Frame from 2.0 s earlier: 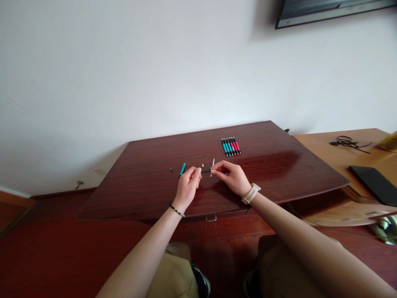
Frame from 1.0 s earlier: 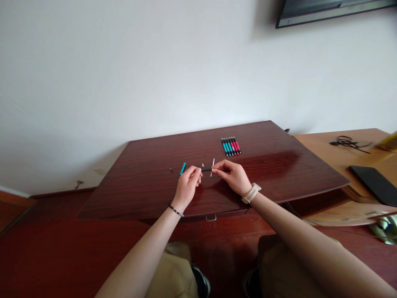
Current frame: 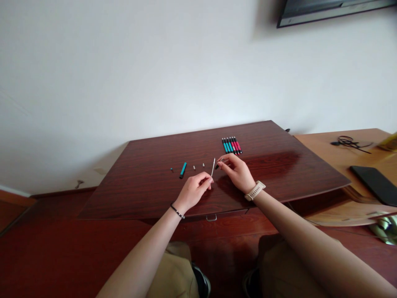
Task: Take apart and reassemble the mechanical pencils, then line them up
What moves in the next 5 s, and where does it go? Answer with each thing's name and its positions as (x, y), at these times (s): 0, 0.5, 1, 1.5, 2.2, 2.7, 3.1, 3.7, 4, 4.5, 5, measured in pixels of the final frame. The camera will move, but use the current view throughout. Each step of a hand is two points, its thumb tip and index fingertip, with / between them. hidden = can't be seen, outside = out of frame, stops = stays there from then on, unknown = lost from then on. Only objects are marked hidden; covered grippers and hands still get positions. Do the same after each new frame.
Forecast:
black pencil grip section: (218, 165) (229, 162) stops
small white mechanism piece: (194, 167) (194, 167) (194, 167) (194, 167) (194, 167) (200, 167) (206, 166) (199, 166) (200, 166) (194, 165) (196, 164)
left hand: (212, 180)/(212, 186) (213, 181)/(213, 186) (213, 181)/(213, 187) (209, 177)/(210, 179) (206, 176)/(202, 165) (205, 174)/(201, 162) (204, 172)/(210, 169) (202, 168)/(198, 163) (201, 168)/(198, 168) (192, 165)/(193, 164) (193, 165)/(193, 164)
right hand: (220, 164)/(219, 163) (230, 164)/(229, 160) (230, 166)/(229, 158) (230, 166)/(229, 157) (228, 166)/(229, 156) (232, 157)/(234, 144) (210, 166)/(204, 164) (204, 164)/(201, 163) (203, 165)/(201, 167) (200, 164)/(201, 159) (204, 162)/(205, 155)

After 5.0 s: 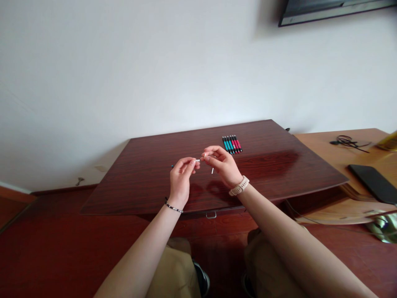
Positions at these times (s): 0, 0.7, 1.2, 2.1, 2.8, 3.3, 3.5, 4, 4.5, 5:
teal pencil barrel: (186, 163) (186, 163) (186, 163) (186, 163) (186, 163) (188, 163) (188, 163) (191, 168) (210, 168) (212, 169)
small white mechanism piece: (197, 161) (198, 161) (198, 161) (200, 163) (203, 164) (234, 147) (240, 148) (234, 151) (218, 163) hidden
small silver push button: (202, 158) (202, 160) (201, 161) (202, 162) (206, 163) (236, 147) (242, 147) (236, 150) (220, 161) hidden
left hand: (195, 162)/(194, 161) (196, 163)/(195, 163) (195, 162)/(194, 163) (197, 164)/(197, 164) (204, 168)/(203, 168) (201, 169)/(202, 165) (190, 168)/(189, 163) (187, 172)/(190, 167) (206, 173)/(211, 170) (209, 174)/(214, 170)
right hand: (206, 159)/(207, 152) (203, 162)/(204, 157) (203, 163)/(204, 158) (202, 164)/(203, 162) (206, 164)/(207, 161) (238, 146)/(240, 147) (243, 146)/(245, 146) (237, 149)/(239, 149) (221, 162)/(222, 160) (220, 164)/(218, 162)

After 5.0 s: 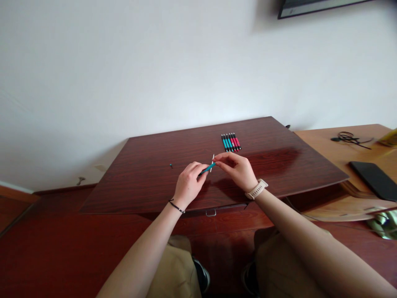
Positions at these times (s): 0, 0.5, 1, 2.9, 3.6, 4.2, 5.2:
teal pencil barrel: (208, 168) (207, 167) (210, 163) hidden (195, 166) (199, 169) (204, 168)
thin white refill tube: (212, 162) (212, 162) (212, 162) (209, 173) (209, 173) (214, 152) (213, 160)
right hand: (218, 163)/(216, 161) (218, 165)/(211, 159) (215, 169)/(209, 155) (216, 172)/(213, 170) (214, 176)/(211, 173) (209, 155)/(210, 155) (219, 148)/(206, 160)

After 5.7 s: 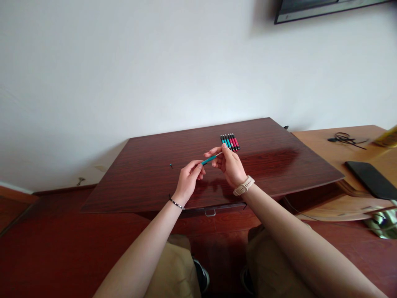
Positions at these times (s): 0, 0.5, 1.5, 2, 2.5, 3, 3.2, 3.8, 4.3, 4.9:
thin white refill tube: (219, 154) (222, 154) (220, 154) (220, 155) (222, 154) (221, 154) (221, 154) (219, 155) (224, 152) (230, 148)
right hand: (226, 142)/(212, 154) (229, 143)/(217, 156) (229, 143)/(218, 157) (229, 143)/(216, 153) (227, 143)/(219, 148) (225, 145)/(214, 148) (225, 146)/(211, 150) (219, 149)/(205, 150) (207, 161)/(201, 156) (227, 144)/(215, 146)

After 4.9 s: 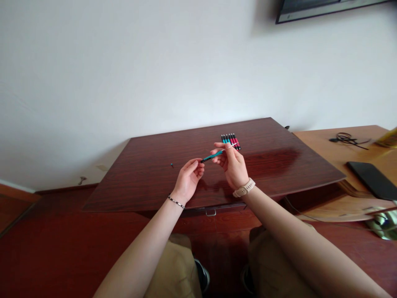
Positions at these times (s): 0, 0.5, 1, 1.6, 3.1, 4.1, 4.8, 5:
teal pencil barrel: (213, 156) (213, 157) (223, 154) (226, 155) (216, 159) stops
small dark metal end cap: (172, 165) (172, 165) hidden hidden (204, 164) (200, 164) stops
left hand: (199, 163)/(199, 161) (202, 164)/(201, 163) (171, 161)/(173, 157) (178, 165)/(179, 165) (203, 167)/(203, 164) (199, 163)/(208, 159) (197, 160)/(205, 164) (198, 160)/(200, 169)
right hand: (228, 144)/(216, 145) (227, 143)/(218, 145) (230, 144)/(228, 144) (229, 146)/(232, 146) (228, 146)/(222, 154) (226, 148)/(220, 155) (226, 148)/(217, 149) (225, 148)/(216, 148)

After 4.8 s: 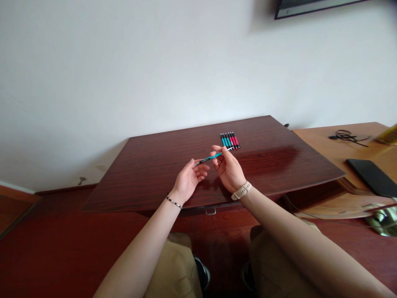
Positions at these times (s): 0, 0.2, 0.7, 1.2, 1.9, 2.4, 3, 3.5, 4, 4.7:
left hand: (195, 159)/(203, 163) (196, 160)/(199, 168) (198, 161)/(198, 171) (202, 165)/(198, 167) (197, 160)/(200, 172) (199, 160)/(197, 172) (199, 161)/(198, 171) (199, 162)/(199, 171) (202, 165)/(200, 169) (200, 163)/(201, 168)

